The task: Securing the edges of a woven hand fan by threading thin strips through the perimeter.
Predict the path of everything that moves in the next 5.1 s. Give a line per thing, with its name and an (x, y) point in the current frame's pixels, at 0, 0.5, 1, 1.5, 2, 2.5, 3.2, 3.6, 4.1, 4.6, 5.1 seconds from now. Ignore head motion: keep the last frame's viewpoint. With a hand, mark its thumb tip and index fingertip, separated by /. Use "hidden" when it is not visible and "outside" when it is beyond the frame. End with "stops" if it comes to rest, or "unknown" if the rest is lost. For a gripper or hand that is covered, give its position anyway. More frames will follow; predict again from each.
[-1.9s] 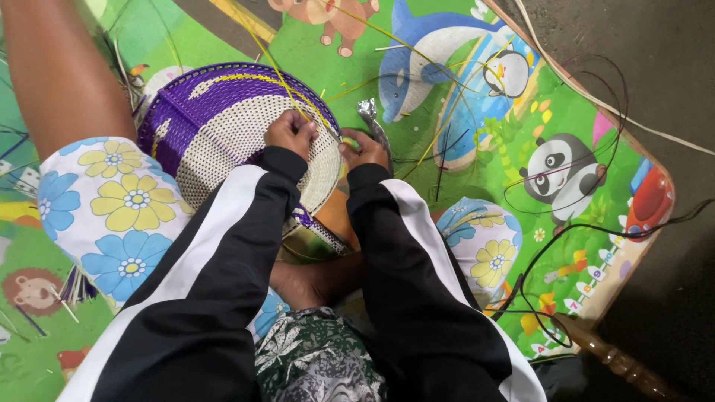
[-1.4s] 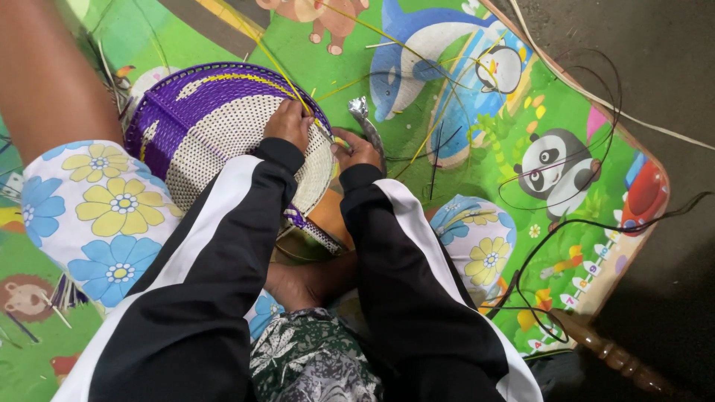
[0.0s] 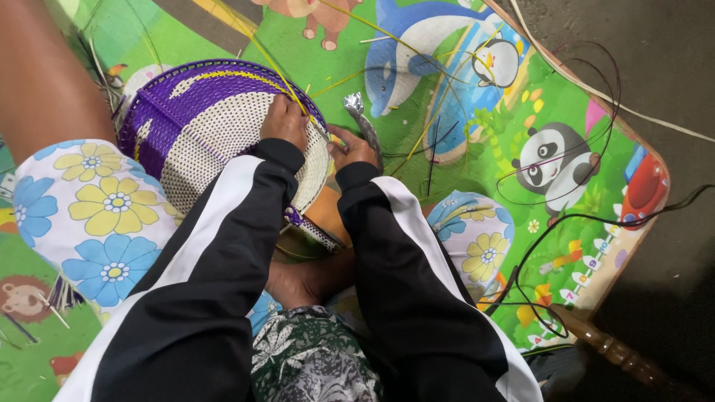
small metal awl: (328, 135) (331, 137) (330, 136) (328, 135) (349, 135) (351, 136) (345, 138) (331, 141) stops
left hand: (307, 120)/(298, 117) (308, 122)/(299, 118) (303, 117)/(297, 116) (304, 116)/(297, 116) (321, 139)/(307, 124) (324, 125)/(337, 124) (322, 125)/(310, 125) (309, 107)/(309, 104) (318, 116)/(312, 111) (314, 127)/(309, 123) (314, 129)/(312, 125)
right hand: (330, 147)/(330, 130) (330, 148)/(330, 131) (332, 149)/(330, 131) (333, 155)/(329, 131) (347, 149)/(347, 146) (347, 149)/(347, 147) (344, 148)/(343, 147) (332, 152)/(336, 149) (332, 153)/(337, 150) (334, 156)/(335, 152) (334, 153)/(339, 138)

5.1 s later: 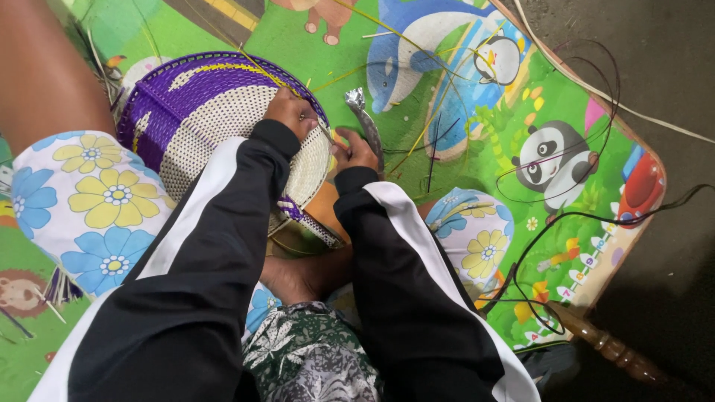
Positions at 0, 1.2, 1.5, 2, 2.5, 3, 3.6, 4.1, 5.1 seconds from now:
long thin yellow strip: (284, 86) (283, 86) (279, 83) (281, 86) (274, 81) stops
small metal awl: (331, 133) (331, 139) (331, 140) (332, 142) (335, 143) (336, 144) (335, 142) (335, 141) (346, 135)
left hand: (314, 124)/(311, 120) (313, 123)/(312, 115) (305, 112)/(304, 112) (309, 118)/(308, 116) (302, 108)/(295, 94) (304, 115)/(301, 115) (300, 110)/(297, 113) (303, 116)/(301, 119) (299, 108)/(298, 106)
right hand: (334, 149)/(339, 133) (334, 153)/(333, 130) (336, 154)/(332, 133) (337, 158)/(334, 142) (342, 156)/(341, 153) (337, 155)/(338, 148) (339, 154)/(340, 149) (339, 154)/(340, 148) (350, 153)/(348, 143)

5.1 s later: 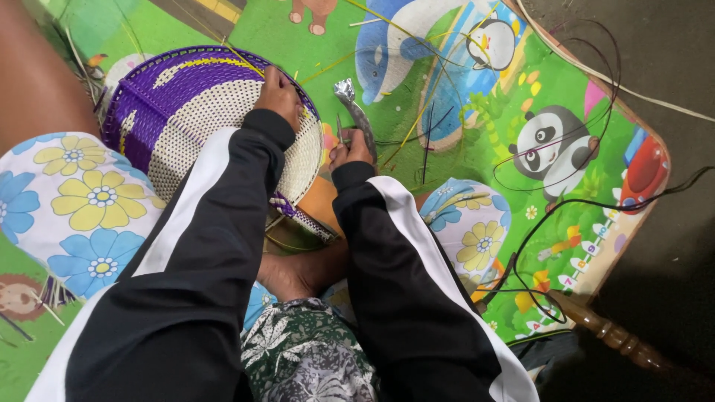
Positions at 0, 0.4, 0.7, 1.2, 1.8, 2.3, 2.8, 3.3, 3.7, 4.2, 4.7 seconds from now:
long thin yellow strip: (261, 75) (268, 74) (269, 75) (265, 76) (312, 110) (333, 133) (370, 184) (326, 125) (343, 134) (385, 176) (330, 127)
small metal awl: (340, 130) (340, 129) (340, 128) (348, 127) (335, 116) (349, 143) (432, 229) (339, 123) (410, 186) (509, 274) (344, 122)
left hand: (290, 103)/(289, 101) (293, 78)/(288, 81) (295, 84)/(290, 83) (298, 107)/(294, 104) (309, 127)/(311, 116) (302, 134)/(308, 114) (308, 136)/(313, 110) stops
right hand: (343, 147)/(341, 138) (344, 145)/(342, 136) (343, 145)/(341, 137) (343, 143)/(345, 139) (323, 127)/(332, 130) (349, 153)/(353, 154) (419, 240)/(431, 241) (333, 125)/(341, 116) (352, 147)/(362, 151) (493, 277)/(495, 271) (336, 124)/(346, 119)

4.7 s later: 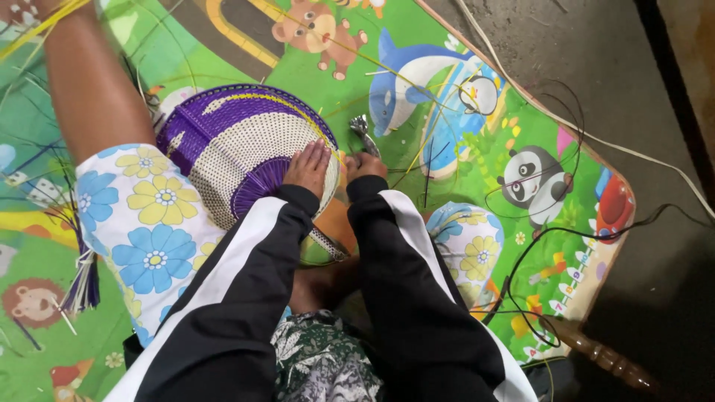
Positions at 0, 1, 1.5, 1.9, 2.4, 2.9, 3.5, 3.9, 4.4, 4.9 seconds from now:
left hand: (322, 172)/(329, 147) (321, 170)/(330, 147) (322, 173)/(330, 147) (321, 171)/(329, 146) (322, 169)/(331, 143) (322, 167)/(330, 144) (323, 167)/(329, 143) (311, 149)/(308, 120) (312, 150)/(315, 132) (310, 149)/(314, 135)
right hand: (346, 160)/(354, 157) (342, 166)/(352, 163) (359, 194)/(364, 190) (356, 189)/(358, 188) (344, 173)/(345, 164) (345, 166)/(345, 160) stops

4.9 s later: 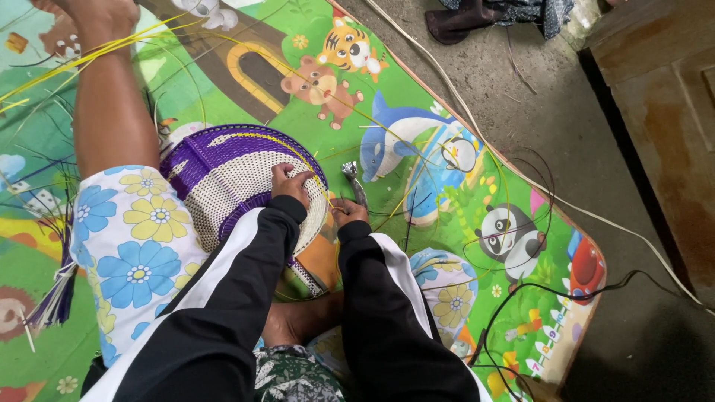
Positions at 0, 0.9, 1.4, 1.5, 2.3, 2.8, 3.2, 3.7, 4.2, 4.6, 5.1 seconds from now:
long thin yellow strip: (330, 201) (330, 204) (330, 205) (330, 205) (342, 230) (342, 230) (342, 230) (341, 221) (341, 217) (340, 213) (349, 211)
small metal awl: (336, 207) (335, 208) (336, 208) (336, 208) hidden hidden hidden (351, 213) (352, 214) (350, 215) (360, 206)
curved knife with wooden handle: (359, 191) (359, 191) (359, 191) (359, 191) (362, 198) (381, 192) (369, 171) (259, 204) (264, 198) (269, 193) (276, 191)
left hand: (306, 188)/(311, 176) (307, 190)/(312, 179) (308, 190)/(313, 180) (308, 190)/(312, 180) (304, 185)/(305, 172) (329, 174)/(327, 162) (360, 169)/(368, 161) (299, 202)/(302, 197) (306, 197)/(303, 194) (308, 198)/(302, 199) (311, 201)/(307, 205)
right hand: (335, 208)/(332, 201) (334, 211)/(331, 201) (334, 212)/(332, 202) (334, 212)/(332, 202) (361, 213)/(378, 208) (377, 194)/(385, 191) (353, 186)/(367, 184) (341, 216)/(346, 214) (339, 221)/(342, 218) (341, 220)/(342, 218) (349, 213)/(354, 214)

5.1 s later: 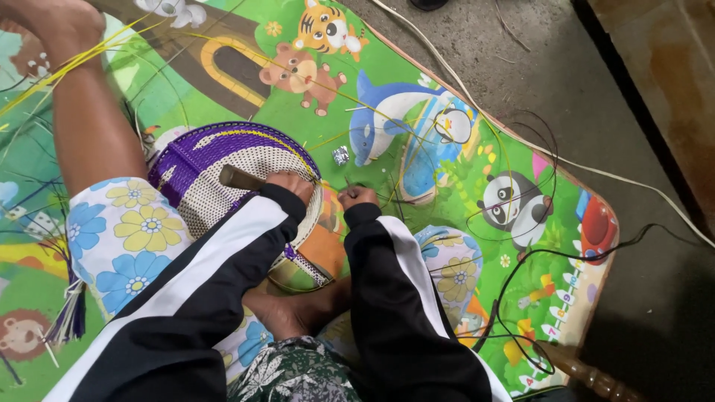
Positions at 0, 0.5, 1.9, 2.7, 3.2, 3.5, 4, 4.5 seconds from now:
long thin yellow strip: (338, 194) (337, 194) (401, 170) (396, 173) (307, 190) (205, 152) (195, 168) (259, 206)
small metal awl: (350, 188) (349, 191) (373, 192) hidden hidden hidden hidden hidden
curved knife with wooden handle: (255, 182) (242, 185) hidden (363, 199) (357, 184) stops
left hand: (297, 188)/(294, 193) (288, 184)/(284, 186) (306, 195)/(302, 191) (356, 187)/(349, 182) (290, 182)/(289, 187) (50, 123)/(74, 127) (264, 210)/(269, 206) (203, 197)/(195, 195)
right hand: (340, 196)/(345, 197) (339, 197)/(342, 198) (392, 180)/(392, 180) (392, 187)/(393, 185) (325, 202)/(328, 196) (359, 195)/(365, 193) (293, 223)/(304, 219) (323, 223)/(332, 223)

